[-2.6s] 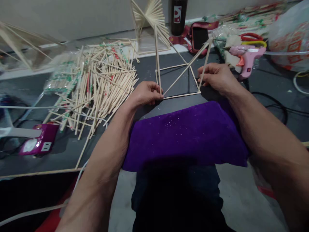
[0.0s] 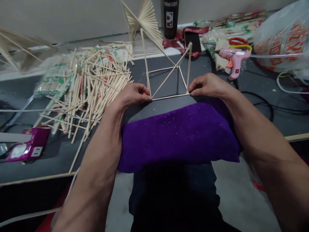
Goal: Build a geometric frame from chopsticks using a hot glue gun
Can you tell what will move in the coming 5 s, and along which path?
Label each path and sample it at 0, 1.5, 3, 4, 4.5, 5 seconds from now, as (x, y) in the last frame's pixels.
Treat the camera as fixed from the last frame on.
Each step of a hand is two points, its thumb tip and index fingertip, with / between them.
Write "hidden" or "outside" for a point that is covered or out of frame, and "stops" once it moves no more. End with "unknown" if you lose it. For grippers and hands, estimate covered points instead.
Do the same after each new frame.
right hand: (187, 96)/(188, 93) (184, 97)/(185, 97) (181, 52)/(185, 57) (185, 56)/(182, 48) (184, 49)/(186, 42) (189, 94)/(189, 88)

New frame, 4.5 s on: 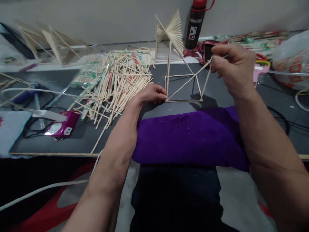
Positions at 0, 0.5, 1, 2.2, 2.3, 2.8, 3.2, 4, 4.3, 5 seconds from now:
pink hot glue gun: (258, 72) (258, 72) (258, 72) (258, 72) (258, 72) (268, 58) (264, 63) (185, 99) (180, 101) (178, 102)
left hand: (165, 101)/(166, 99) (165, 103)/(166, 99) (167, 101)/(169, 101) (169, 97)/(167, 100) (170, 97)/(167, 100) (170, 98)/(168, 100) (171, 97)/(167, 100) (172, 95)/(172, 96) (171, 94)/(171, 95) (172, 93)/(169, 95)
right hand: (207, 60)/(209, 54) (203, 100)/(203, 94) (200, 99)/(202, 97) (258, 70)/(257, 73) unknown

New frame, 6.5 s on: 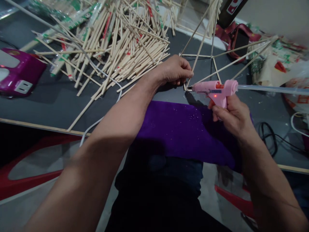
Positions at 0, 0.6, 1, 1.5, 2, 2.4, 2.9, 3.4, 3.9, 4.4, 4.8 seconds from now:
pink hot glue gun: (218, 91) (291, 74) outside outside (287, 77) (275, 83) stops
left hand: (190, 77)/(189, 78) (189, 76)/(187, 78) (190, 75)/(187, 76) (192, 78)/(187, 76) (188, 77)/(187, 78) (187, 79)/(186, 80) (185, 84)/(184, 86) (179, 91)/(183, 89) (180, 91)/(182, 89) (185, 87)/(186, 85) (185, 83)/(183, 85)
right hand: (210, 108)/(211, 104) (274, 93)/(262, 92) outside/(307, 73) (297, 92)/(298, 81) (268, 75)/(275, 83) (229, 94)/(225, 93) (196, 91)/(192, 91) (193, 90)/(190, 89) (192, 90)/(190, 90) (193, 90)/(190, 89) (193, 78)/(194, 81)

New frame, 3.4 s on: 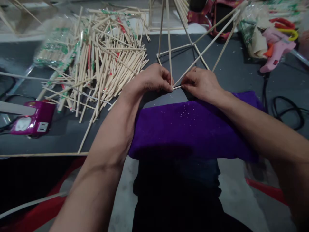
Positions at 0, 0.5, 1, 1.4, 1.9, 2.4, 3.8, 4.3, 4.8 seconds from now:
open chopstick frame: (189, 50) (190, 49) (189, 51) (189, 52) (190, 51) (189, 51) (187, 56) (191, 54) (188, 53)
left hand: (168, 91)/(170, 89) (169, 91)/(170, 89) (171, 86)/(172, 84) (171, 82)/(168, 85) (169, 83)/(168, 86) (169, 83)/(168, 86) (166, 88)/(169, 84) (164, 79)/(167, 76) (160, 86)/(161, 78)
right hand: (182, 86)/(180, 85) (182, 86)/(180, 86) (182, 86)/(180, 85) (176, 75)/(179, 78) (173, 73)/(179, 77) (172, 73)/(178, 78) (203, 81)/(205, 80) (199, 84)/(205, 83) (198, 85)/(200, 84)

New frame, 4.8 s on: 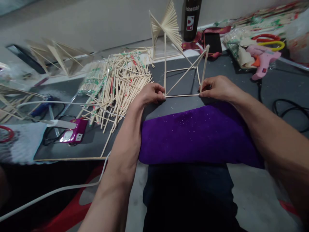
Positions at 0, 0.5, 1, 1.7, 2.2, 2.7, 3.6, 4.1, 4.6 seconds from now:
left hand: (164, 99)/(164, 93) (164, 99)/(165, 95) (163, 95)/(164, 94) (164, 97)/(164, 95) (159, 90)/(161, 90) unknown
right hand: (197, 95)/(199, 94) (196, 95)/(198, 93) (199, 95)/(199, 93) (201, 95)/(200, 93) (200, 95)/(200, 93) (200, 94)/(199, 92) (200, 94)/(199, 92) (184, 104)/(183, 105) (174, 107)/(173, 109)

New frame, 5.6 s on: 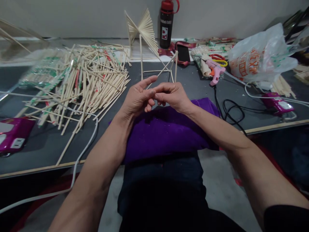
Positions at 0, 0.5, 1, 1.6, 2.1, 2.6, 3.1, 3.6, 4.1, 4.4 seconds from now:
left hand: (161, 86)/(157, 81) (161, 80)/(158, 81) (163, 85)/(159, 83) (145, 86)/(144, 88) (149, 82)/(143, 89) (134, 70)/(133, 85) (142, 90)/(141, 86) (145, 89)/(145, 91) (144, 92)/(144, 92) (143, 94)/(145, 93)
right hand: (147, 94)/(150, 96) (147, 91)/(154, 95) (158, 92)/(156, 94) unknown

